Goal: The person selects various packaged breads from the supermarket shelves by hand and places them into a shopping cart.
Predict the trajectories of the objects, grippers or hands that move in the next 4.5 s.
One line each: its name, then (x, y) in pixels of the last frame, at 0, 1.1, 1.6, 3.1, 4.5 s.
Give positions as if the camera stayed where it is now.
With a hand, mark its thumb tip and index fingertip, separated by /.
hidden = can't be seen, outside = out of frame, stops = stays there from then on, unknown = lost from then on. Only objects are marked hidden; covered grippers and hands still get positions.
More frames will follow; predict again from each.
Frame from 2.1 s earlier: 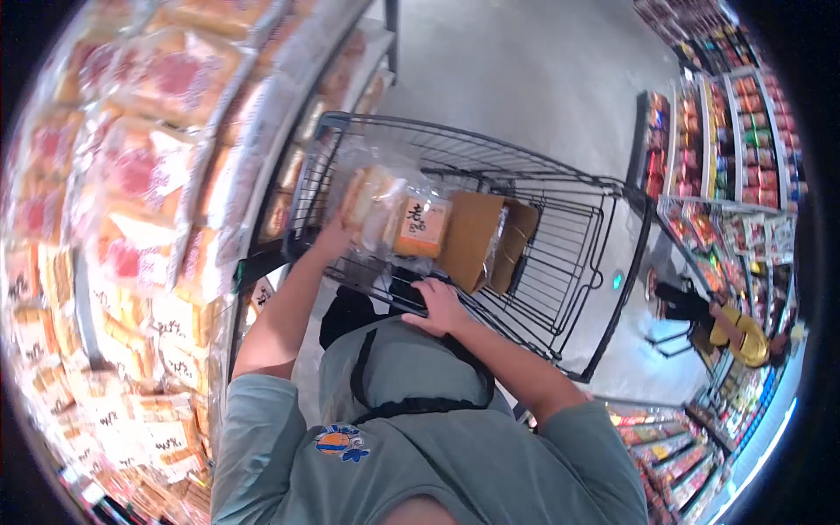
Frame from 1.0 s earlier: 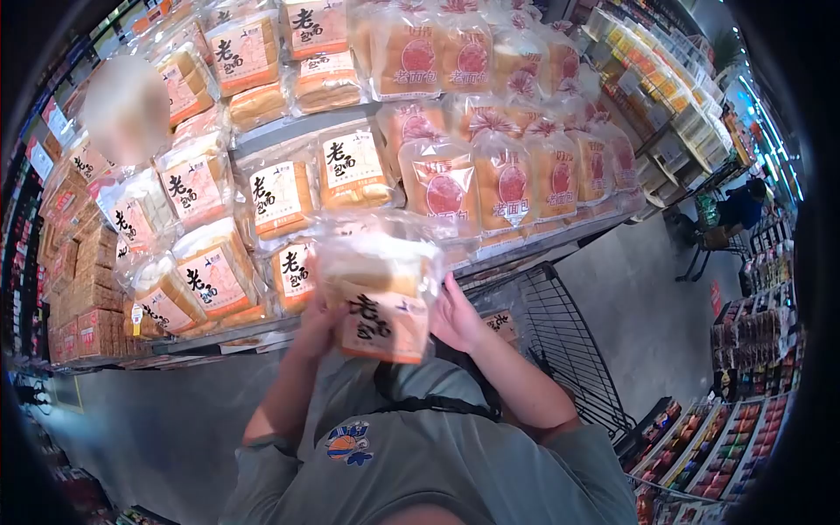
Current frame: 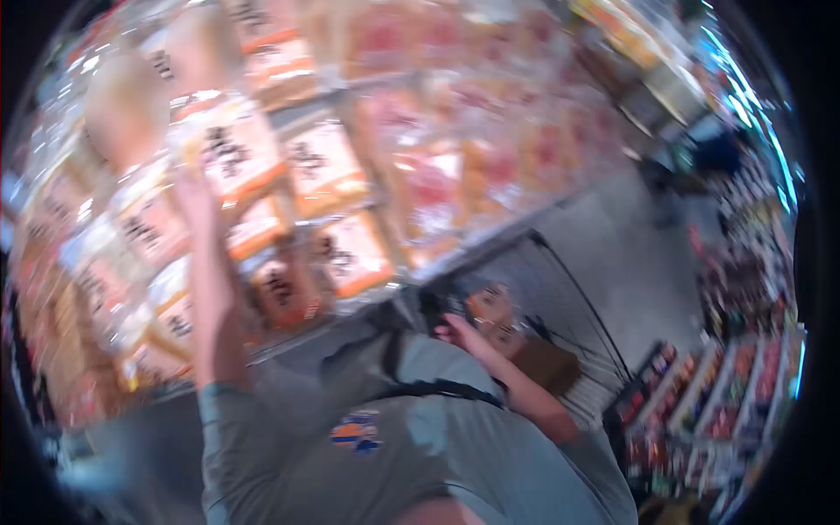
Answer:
bread pack with orange label and black characters: (234, 151) (296, 116) (296, 109) (216, 157) (210, 155)
left hand: (203, 159)/(198, 161) (264, 114)/(228, 109) (270, 87)/(238, 79) (219, 113)/(208, 94) (513, 324)/(526, 295)
right hand: (450, 316)/(442, 318) (453, 329)/(445, 331) (437, 329)/(434, 331) (241, 186)/(241, 139) (508, 371)/(507, 365)

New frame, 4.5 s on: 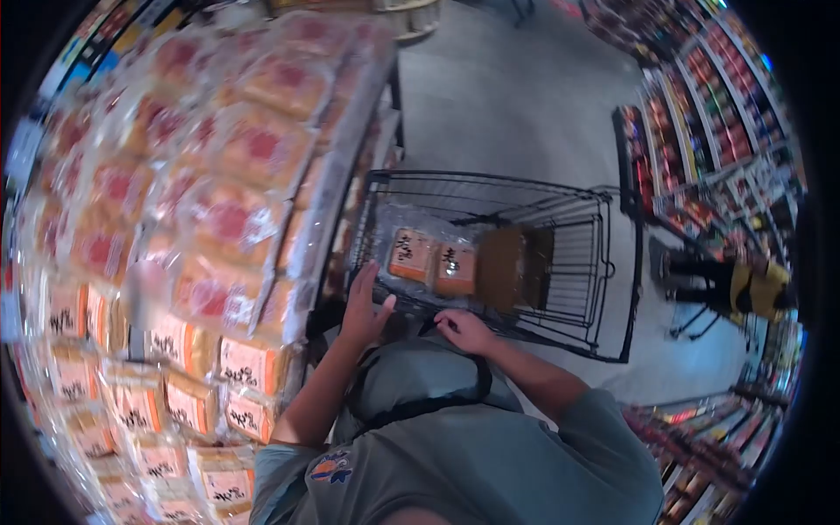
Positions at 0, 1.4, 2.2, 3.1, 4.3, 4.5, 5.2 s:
bread pack with orange label and black characters: (412, 253) (422, 257) (295, 329) (121, 340) (131, 345) stops
left hand: (391, 301)/(375, 268) (415, 243)/(403, 246) (278, 393)/(229, 388) (118, 353)/(107, 366) (219, 335)/(193, 338) (322, 305)/(307, 297) (396, 322)/(398, 312)
right hand: (442, 328)/(439, 322) (513, 277)/(521, 267) (364, 376)/(341, 325) (136, 342)/(125, 307) (291, 294)/(284, 267) (450, 272)/(456, 254) (473, 287)/(476, 284)

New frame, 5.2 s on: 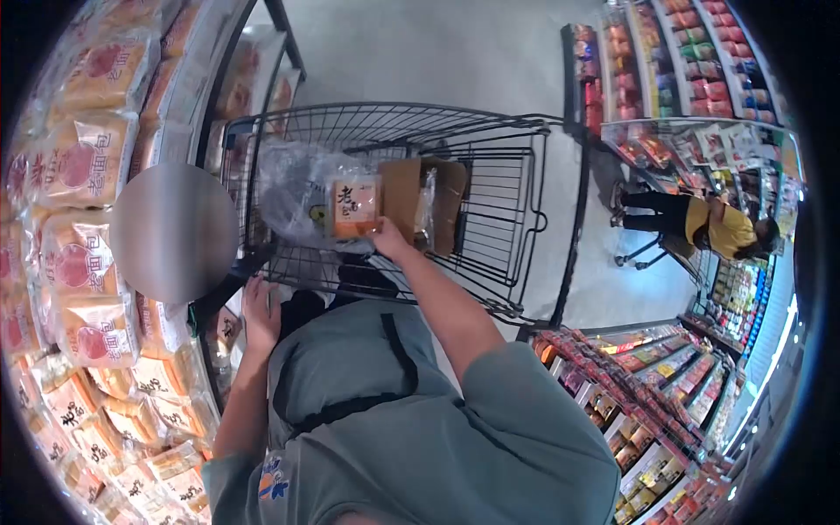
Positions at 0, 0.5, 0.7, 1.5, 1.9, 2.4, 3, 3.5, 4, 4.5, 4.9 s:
bread pack with orange label and black characters: (354, 207) (358, 208) (357, 208) (267, 264) (180, 421) (161, 434) (167, 439) stops
bread pack with orange label and black characters: hidden hidden hidden hidden hidden hidden hidden (417, 221) (420, 200) (470, 215) (277, 362)
left hand: (274, 301)/(274, 288) (280, 372)/(277, 363) (281, 384)/(279, 376) (212, 436)/(207, 425) (213, 469)/(176, 448) (179, 454)/(166, 460) (178, 481)/(169, 495) (229, 386)/(215, 378) (271, 355)/(265, 343) (269, 350)/(268, 340) (264, 383)/(225, 345)
right hand: (371, 233)/(375, 228) (366, 201)/(377, 204) (364, 204)/(374, 204) (276, 306)/(285, 303) (176, 471)/(176, 464) (154, 436)/(153, 432) (210, 414)/(199, 405) (432, 233)/(434, 228) (433, 221)/(439, 224) (522, 236)/(512, 236) (384, 488)/(400, 464)

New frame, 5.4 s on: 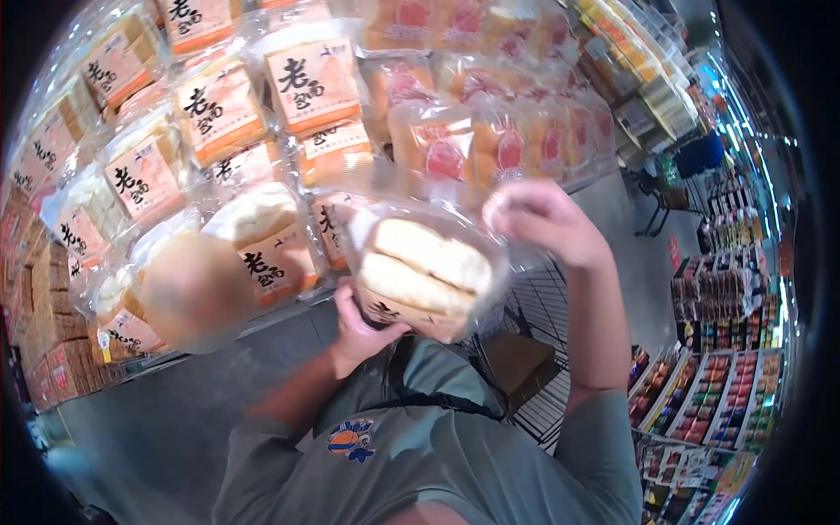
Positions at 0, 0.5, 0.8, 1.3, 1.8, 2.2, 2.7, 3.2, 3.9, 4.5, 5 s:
bread pack with orange label and black characters: (423, 276) (360, 216) (356, 219) (349, 220) (358, 224) stops
black wire shopping cart: (525, 344) (525, 344) (525, 344) (525, 344) (525, 344) (525, 309) (539, 320) (547, 332) (546, 340) stops
left hand: (409, 324)/(360, 284) (362, 255)/(316, 237) (361, 255)/(317, 236) (283, 260)/(266, 256) (355, 293)/(351, 289) (358, 238)/(338, 212) (448, 270)/(448, 251) (513, 313)/(513, 304) (487, 340)/(479, 345) (505, 316)/(498, 321) (511, 303)/(503, 303)
right hand: (500, 227)/(492, 232) (366, 108)/(365, 105) (360, 149)/(364, 116) (343, 216)/(336, 179) (459, 307)/(457, 298) (490, 333)/(484, 313) (497, 335)/(491, 315) (518, 334)/(519, 315) (572, 362)/(563, 359) (539, 381)/(544, 369) (575, 374)/(570, 366)

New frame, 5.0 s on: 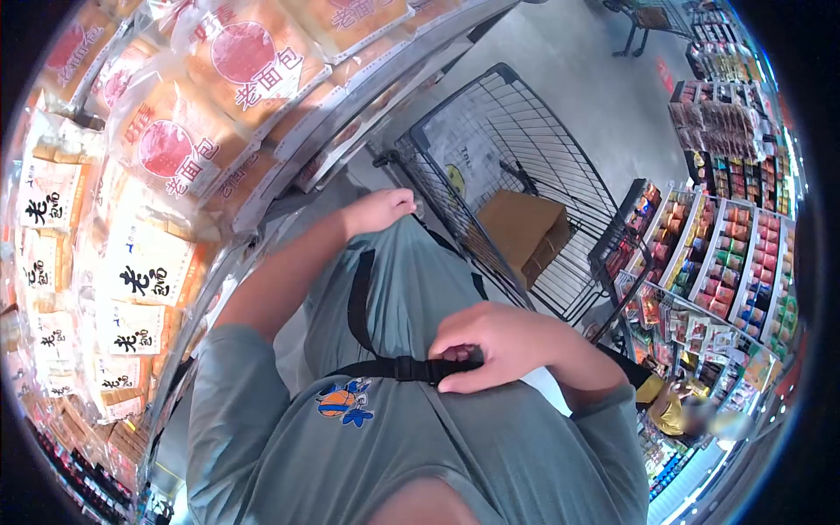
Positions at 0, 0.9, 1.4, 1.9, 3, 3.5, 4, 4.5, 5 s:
black wire shopping cart: (518, 210) (518, 210) (518, 210) (518, 210) (518, 210) (527, 193) (525, 182) stops
left hand: (413, 211)/(405, 211) (499, 301)/(493, 295) (356, 320)/(350, 332) (314, 302)/(305, 310) (335, 368)/(334, 364) (326, 220)/(297, 189) (226, 269)/(136, 240) (115, 233)/(94, 215) (121, 244)/(100, 221)
right hand: (448, 386)/(447, 365) (504, 238)/(512, 255) (553, 289)/(546, 296) (551, 294)/(556, 297) (531, 353)/(527, 348) (534, 280)/(528, 277) (338, 178)/(334, 164) (116, 126)/(103, 101) (140, 190)/(122, 186)

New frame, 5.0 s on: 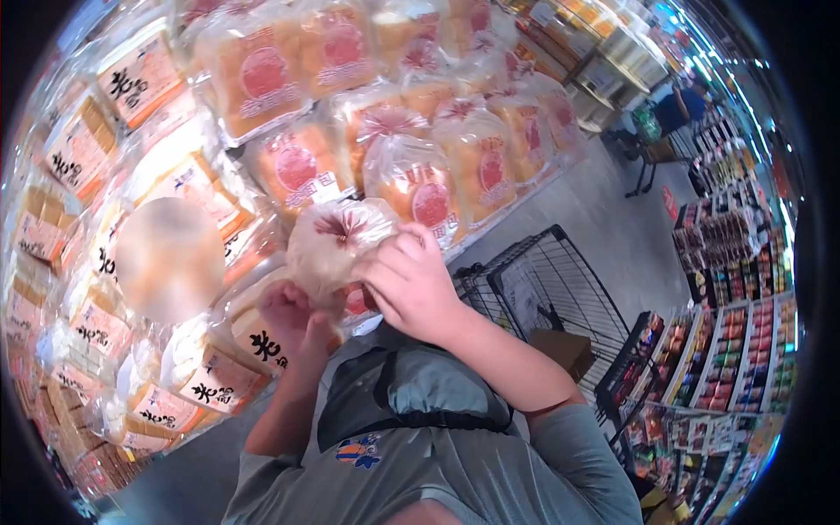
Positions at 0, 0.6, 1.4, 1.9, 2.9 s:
bread bag with round red logo: (341, 256) (542, 315) (611, 378) (581, 375) (552, 372)
left hand: (314, 315)/(276, 281) (495, 338)/(486, 297) (500, 335)/(495, 334) (480, 345)/(476, 343) (447, 369)/(442, 365)
right hand: (371, 284)/(362, 275) (611, 327)/(616, 322) (637, 381)/(639, 384) (606, 381)/(608, 382) (562, 368)/(564, 363)

